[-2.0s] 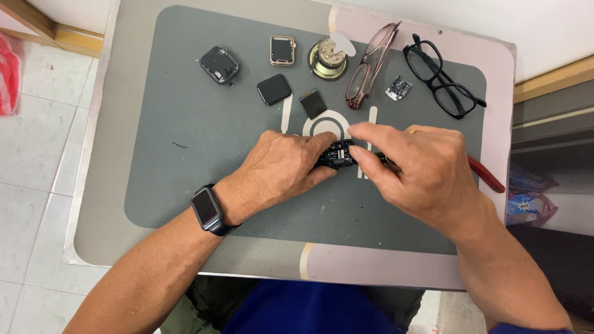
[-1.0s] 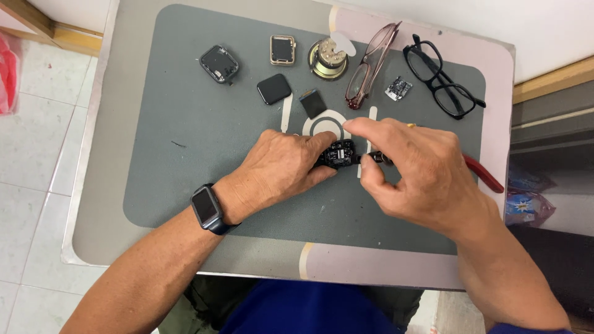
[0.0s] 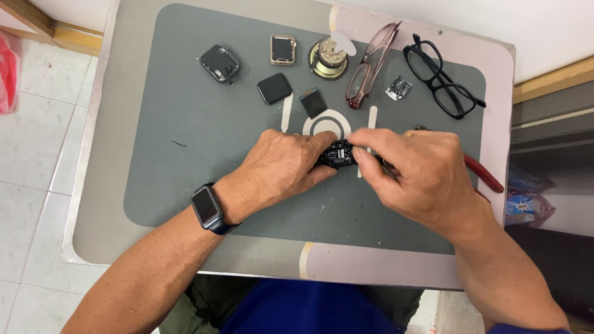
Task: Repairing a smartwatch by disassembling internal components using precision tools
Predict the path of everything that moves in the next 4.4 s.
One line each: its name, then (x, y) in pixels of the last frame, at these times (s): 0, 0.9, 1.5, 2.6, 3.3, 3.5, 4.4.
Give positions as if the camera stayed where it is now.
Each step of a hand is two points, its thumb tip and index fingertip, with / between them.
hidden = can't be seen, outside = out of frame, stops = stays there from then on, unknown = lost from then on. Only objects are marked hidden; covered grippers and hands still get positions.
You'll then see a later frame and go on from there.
small black precision screwdriver: (380, 161) (376, 160) (374, 156) (361, 147) (364, 148) (364, 146) (366, 140)
opened black smartwatch with exposed circuitry: (338, 154) (337, 154) (338, 154) (327, 147) stops
left hand: (331, 169)/(322, 146) (331, 170)/(324, 144) (332, 170)/(321, 147) (324, 163)/(319, 129) stops
right hand: (362, 144)/(354, 141) (362, 146)/(349, 132) (362, 146)/(347, 127) (348, 134)/(340, 134) (372, 142)/(333, 124) (359, 135)/(341, 126) (359, 141)/(333, 103)

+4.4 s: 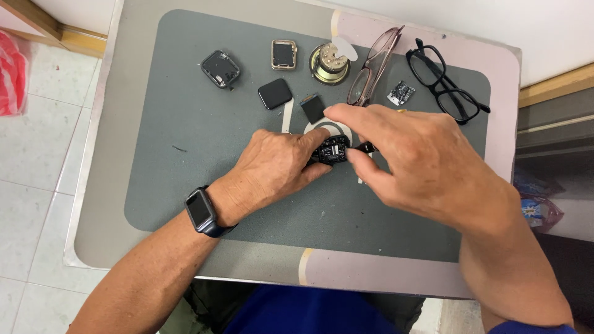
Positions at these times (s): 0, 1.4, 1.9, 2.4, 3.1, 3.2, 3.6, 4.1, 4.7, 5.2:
small black precision screwdriver: (366, 148) (362, 150) (356, 148) (379, 157) (357, 158) (357, 158) (356, 156) (358, 155) (358, 157) hidden
opened black smartwatch with exposed circuitry: (331, 150) (333, 151) (333, 151) (332, 151) (325, 154) (325, 154) (326, 153) (327, 153) (325, 154) (317, 156)
left hand: (325, 168)/(323, 134) (321, 170)/(326, 134) (324, 170)/(327, 132) (321, 169)/(326, 134) (319, 168)/(322, 137) (320, 168)/(323, 136) (319, 168)/(319, 140) (320, 169)/(324, 136) (320, 169)/(321, 139) (323, 167)/(314, 145)
right hand: (358, 148)/(332, 111) (357, 148)/(334, 126) (351, 150)/(331, 129) (370, 145)/(352, 143) (346, 147)/(327, 138) (346, 146)/(327, 137) (349, 143)/(327, 135) (350, 146)/(330, 136) (349, 148)/(329, 136) (341, 143)/(324, 146)

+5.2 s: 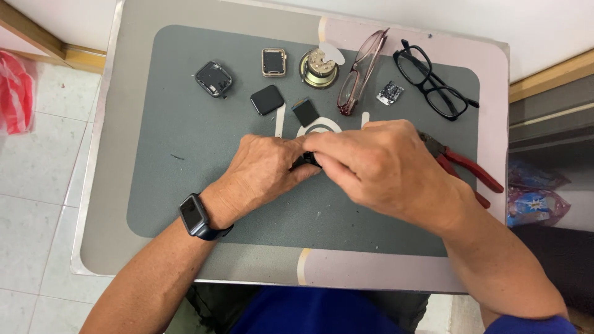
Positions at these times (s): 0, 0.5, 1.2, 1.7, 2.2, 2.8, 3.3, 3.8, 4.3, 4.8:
left hand: (316, 169)/(306, 148) (314, 166)/(292, 162) (313, 165)/(297, 158) (320, 166)/(318, 133) (317, 166)/(318, 136) (316, 168)/(310, 145) (319, 167)/(320, 135) (315, 169)/(315, 136) (317, 167)/(318, 141) (315, 167)/(318, 133)
right hand: (328, 144)/(311, 148) (338, 149)/(310, 133) (323, 142)/(314, 137) (330, 162)/(299, 146) (324, 154)/(302, 146) (328, 152)/(305, 141) (327, 157)/(304, 151) (326, 144)/(322, 139) (331, 164)/(295, 153) (324, 159)/(309, 150)

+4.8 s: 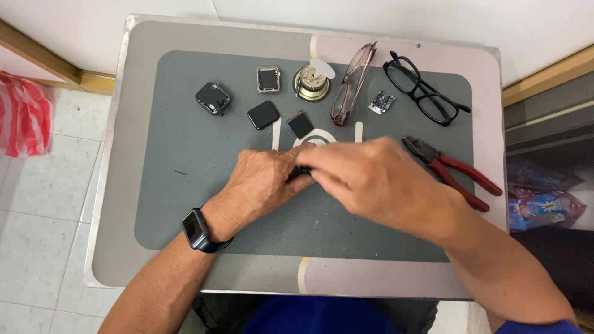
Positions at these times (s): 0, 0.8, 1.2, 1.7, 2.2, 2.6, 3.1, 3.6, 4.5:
right hand: (316, 170)/(301, 162) (314, 159)/(310, 146) (318, 156)/(311, 151) (323, 174)/(291, 163) (319, 170)/(301, 161) (320, 163)/(303, 157) (322, 157)/(317, 148) (324, 168)/(297, 155) (324, 170)/(301, 161)

